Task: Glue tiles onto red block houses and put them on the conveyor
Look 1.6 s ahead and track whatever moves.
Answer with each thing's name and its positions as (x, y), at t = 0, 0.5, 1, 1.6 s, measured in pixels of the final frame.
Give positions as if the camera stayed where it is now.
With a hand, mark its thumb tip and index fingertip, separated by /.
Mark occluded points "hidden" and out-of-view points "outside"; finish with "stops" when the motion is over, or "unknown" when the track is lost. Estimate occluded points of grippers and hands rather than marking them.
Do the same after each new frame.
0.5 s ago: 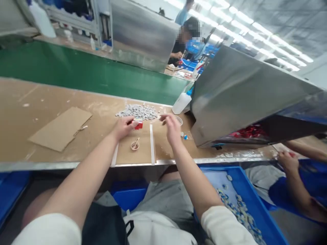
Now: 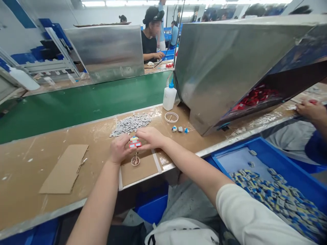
red block house with blue and yellow top: (134, 143) (137, 147) (128, 130) (127, 94)
left hand: (137, 147)/(133, 143) (140, 150)/(132, 149) (130, 134)/(125, 129) (129, 135)/(128, 141)
right hand: (134, 151)/(136, 140) (135, 156)/(144, 146) (130, 132)/(131, 134) (126, 93)/(129, 93)

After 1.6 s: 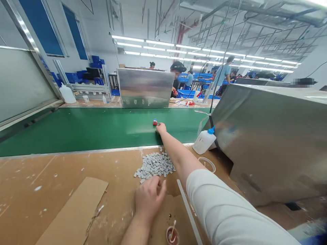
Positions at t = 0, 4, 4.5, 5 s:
red block house with blue and yellow top: (155, 123) (199, 115) stops

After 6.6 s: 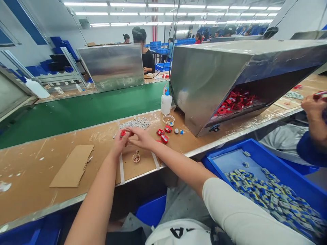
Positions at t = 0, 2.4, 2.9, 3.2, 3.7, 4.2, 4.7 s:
red block house: (160, 133) (160, 133) (160, 129) (158, 131) (152, 134) (152, 132) (155, 137)
right hand: (129, 139)/(126, 133) (133, 153)/(143, 153) (159, 131)/(164, 127) (159, 132)/(161, 129) (154, 136)/(153, 130) (152, 137)/(152, 130) (156, 142)/(156, 128)

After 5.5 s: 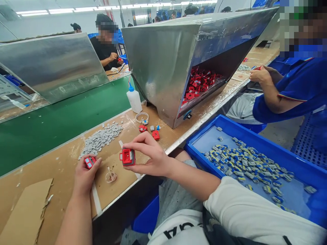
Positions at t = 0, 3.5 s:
red block house: (128, 157) (217, 92)
right hand: (124, 167)/(120, 145) (216, 92)/(217, 93)

